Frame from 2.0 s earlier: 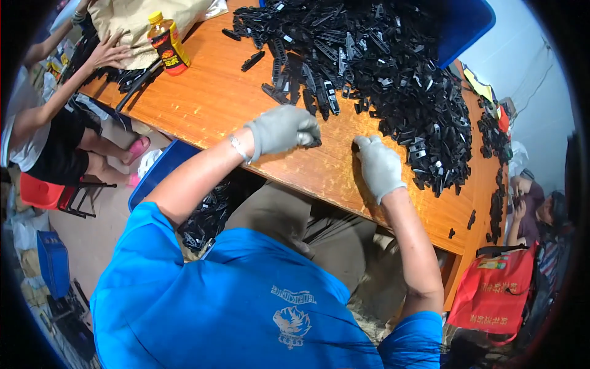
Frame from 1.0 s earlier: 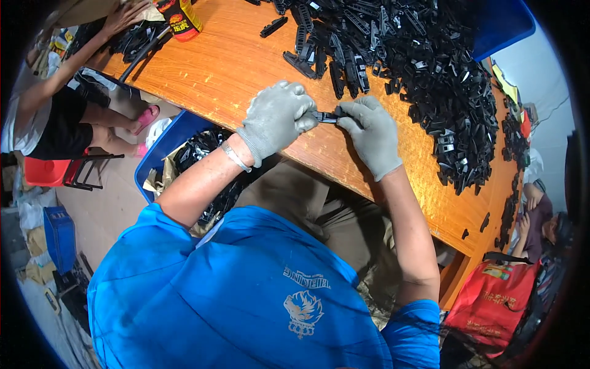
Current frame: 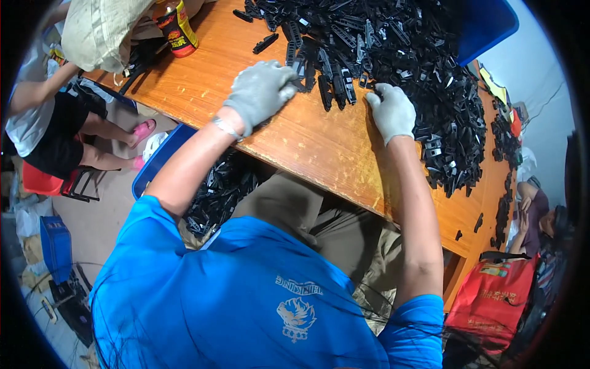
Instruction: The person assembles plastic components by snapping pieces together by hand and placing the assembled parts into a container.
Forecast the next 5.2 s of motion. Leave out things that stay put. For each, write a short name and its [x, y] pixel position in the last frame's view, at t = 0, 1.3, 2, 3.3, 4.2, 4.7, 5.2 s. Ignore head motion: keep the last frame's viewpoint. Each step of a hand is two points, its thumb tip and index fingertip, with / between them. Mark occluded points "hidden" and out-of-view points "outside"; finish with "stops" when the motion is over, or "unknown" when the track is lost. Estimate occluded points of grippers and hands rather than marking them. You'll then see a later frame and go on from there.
long black plastic latch piece: [297, 84] [258, 146] [317, 125] hidden hidden hidden hidden
small black plastic clip: [377, 92] [341, 151] [334, 123] hidden hidden hidden hidden
long black plastic latch piece: hidden hidden hidden hidden [318, 130] [314, 133] [239, 150]
small black plastic clip: hidden hidden hidden [390, 131] [353, 146] [331, 132] hidden
left hand: [292, 89]/[292, 76] [334, 158]/[326, 148] [306, 128]/[304, 121] [328, 96]/[326, 95] [309, 134]/[308, 124] [306, 138]/[305, 129] [260, 126]/[269, 116]
right hand: [371, 96]/[378, 87] [346, 152]/[347, 142] [333, 130]/[335, 121] [394, 138]/[392, 128] [352, 151]/[355, 146] [328, 138]/[331, 133] [358, 121]/[361, 111]

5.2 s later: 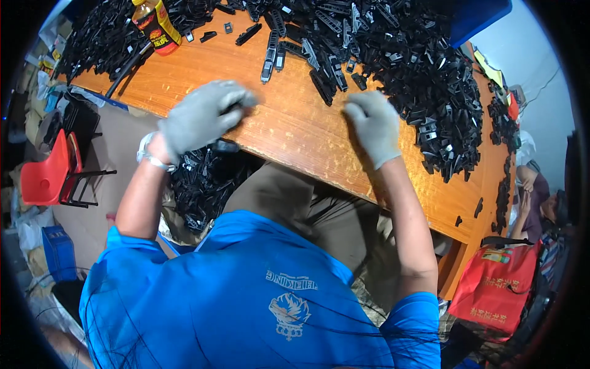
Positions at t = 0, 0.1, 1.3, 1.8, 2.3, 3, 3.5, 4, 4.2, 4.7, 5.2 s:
long black plastic latch piece: [321, 88] [321, 88] [321, 88] [310, 120] [311, 117] [311, 116] [290, 122] hidden hidden hidden hidden
small black plastic clip: [359, 81] [356, 79] [319, 146] [327, 121] [330, 119] [326, 116] hidden hidden hidden hidden hidden
long black plastic latch piece: hidden hidden [325, 88] [325, 88] [325, 88] [325, 88] [325, 88] [330, 95] [328, 103] [322, 127] [320, 125]
small black plastic clip: hidden hidden hidden hidden hidden hidden hidden [385, 101] [379, 110] [359, 129] [327, 124]
left hand: [244, 119]/[252, 109] [295, 98]/[301, 83] [307, 152]/[303, 144] [299, 121]/[297, 112] [302, 119]/[298, 112] [302, 118]/[299, 109] [283, 125]/[283, 117] [323, 99]/[327, 84] [329, 104]/[323, 94] [309, 128]/[308, 117] [311, 130]/[308, 121]
right hand: [346, 108]/[349, 97] [356, 89]/[359, 78] [316, 153]/[319, 142] [327, 129]/[328, 119] [331, 127]/[331, 120] [327, 124]/[328, 114] [302, 126]/[308, 121] [383, 106]/[387, 101] [376, 114]/[381, 105] [358, 135]/[362, 133] [329, 134]/[328, 124]

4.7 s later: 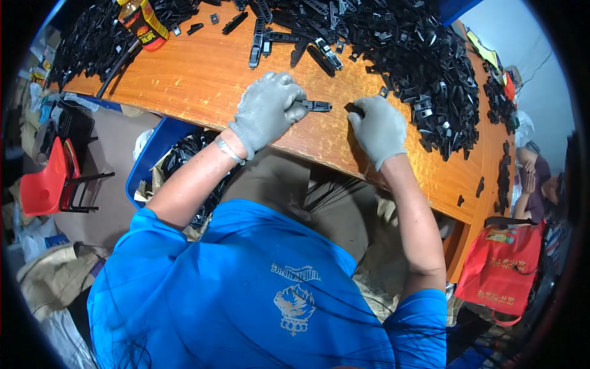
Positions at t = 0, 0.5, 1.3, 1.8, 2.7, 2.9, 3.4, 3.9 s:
long black plastic latch piece: [313, 106] [311, 104] [282, 130] stops
small black plastic clip: [354, 109] [320, 105] hidden hidden hidden hidden hidden hidden
long black plastic latch piece: hidden hidden hidden [305, 90] [299, 102] [306, 115] [308, 121] [308, 121]
small black plastic clip: hidden hidden [383, 92] [369, 113] [307, 104] hidden hidden hidden
long black plastic latch piece: [321, 60] [321, 60] [321, 60] [321, 60] [321, 60] [321, 60] [337, 100] [338, 98]
left hand: [302, 110]/[301, 99] [305, 113]/[301, 103] [303, 61]/[290, 56] [291, 91]/[286, 85] [291, 111]/[289, 102] [288, 114]/[294, 100] [338, 88]/[349, 84] [332, 95]/[335, 85]
right hand: [353, 116]/[357, 113] [323, 116]/[321, 105] [375, 95]/[380, 91] [375, 116]/[376, 113] [306, 114]/[309, 108] [327, 114]/[330, 109] [375, 72]/[373, 69] [373, 90]/[369, 84]

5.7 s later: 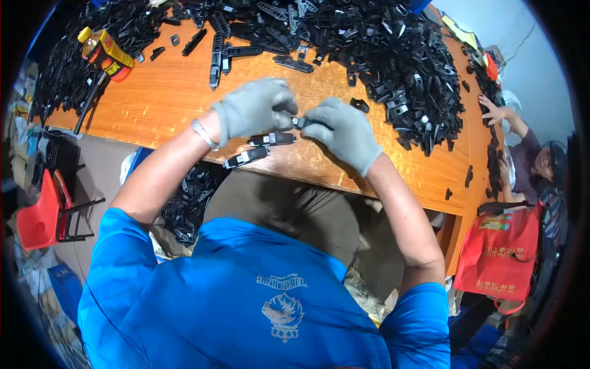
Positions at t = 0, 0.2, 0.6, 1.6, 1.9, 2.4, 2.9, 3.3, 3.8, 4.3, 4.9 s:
long black plastic latch piece: [293, 64] [304, 66] [308, 96] [296, 89] [303, 117] stops
small black plastic clip: [360, 105] [362, 103] [338, 106] [302, 87] hidden hidden hidden hidden hidden hidden hidden
long black plastic latch piece: hidden hidden hidden hidden hidden [263, 54] [305, 82] [293, 81] [297, 85] hidden hidden
small black plastic clip: hidden hidden hidden hidden hidden hidden hidden hidden [360, 112] [329, 94] [303, 101]
left hand: [292, 116]/[293, 103] [291, 82]/[298, 65] [305, 100]/[305, 87] [292, 96]/[287, 88] [276, 97]/[280, 85] [254, 59]/[257, 50] [292, 91]/[290, 86] [281, 85]/[283, 73] [283, 86]/[286, 74] [317, 104]/[320, 95] [298, 101]/[302, 90]
right hand: [311, 126]/[314, 120] [355, 105]/[356, 99] [330, 111]/[335, 106] [303, 95]/[305, 90] [328, 112]/[329, 102] [352, 113]/[349, 105] [341, 112]/[341, 104] [362, 112]/[360, 103] [359, 118]/[359, 107] [328, 106]/[333, 80] [309, 113]/[309, 94]

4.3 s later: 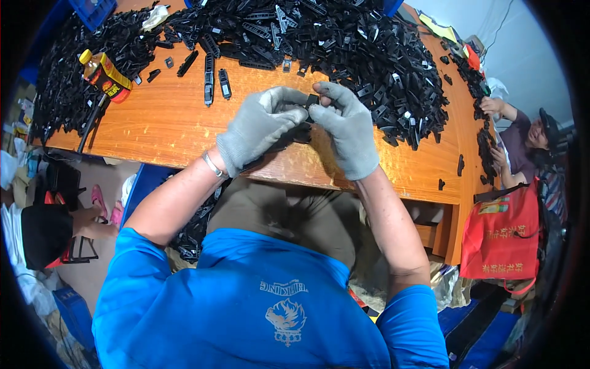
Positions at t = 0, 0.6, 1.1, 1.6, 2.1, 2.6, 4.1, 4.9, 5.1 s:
long black plastic latch piece: hidden hidden [284, 99] [282, 99] [289, 113] hidden hidden hidden hidden
small black plastic clip: [313, 101] [290, 110] [308, 101] [296, 97] hidden hidden hidden hidden hidden
left hand: [302, 111]/[305, 103] [285, 110]/[288, 100] [265, 108]/[263, 91] [276, 103]/[272, 96] [273, 155]/[276, 100] [156, 175]/[155, 159] [209, 20]/[196, 22] [192, 5]/[186, 9] [200, 5]/[194, 8]
right hand: [312, 111]/[315, 88] [296, 120]/[294, 102] [310, 109]/[310, 98] [299, 104]/[298, 97] [301, 142]/[297, 103] [181, 194]/[168, 161] [355, 109]/[350, 93] stops

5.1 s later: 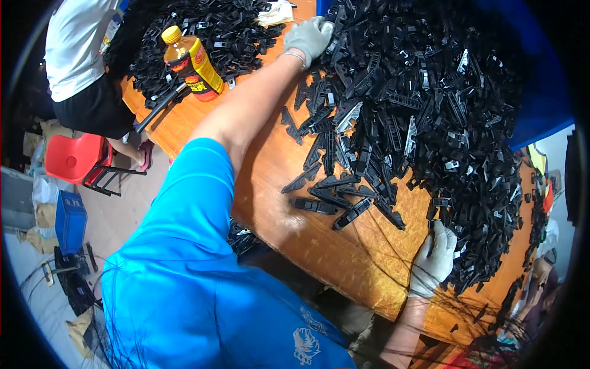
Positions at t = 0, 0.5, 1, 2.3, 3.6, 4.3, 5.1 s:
long black plastic latch piece: [314, 206] [314, 206] [314, 206] [315, 197] [324, 220] [322, 223] [319, 222]
small black plastic clip: hidden hidden hidden hidden [370, 263] [356, 264] [328, 245]
left hand: [331, 25]/[322, 24] [348, 45]/[338, 39] [347, 47]/[329, 38] [307, 222]/[311, 213] [309, 245]/[318, 232] [298, 246]/[298, 236] [300, 245]/[300, 237]
right hand: [433, 238]/[440, 222] [433, 237]/[439, 223] [432, 236]/[438, 222] [448, 265]/[459, 251] [367, 267]/[369, 260] [357, 270]/[362, 265] [329, 252]/[332, 246]

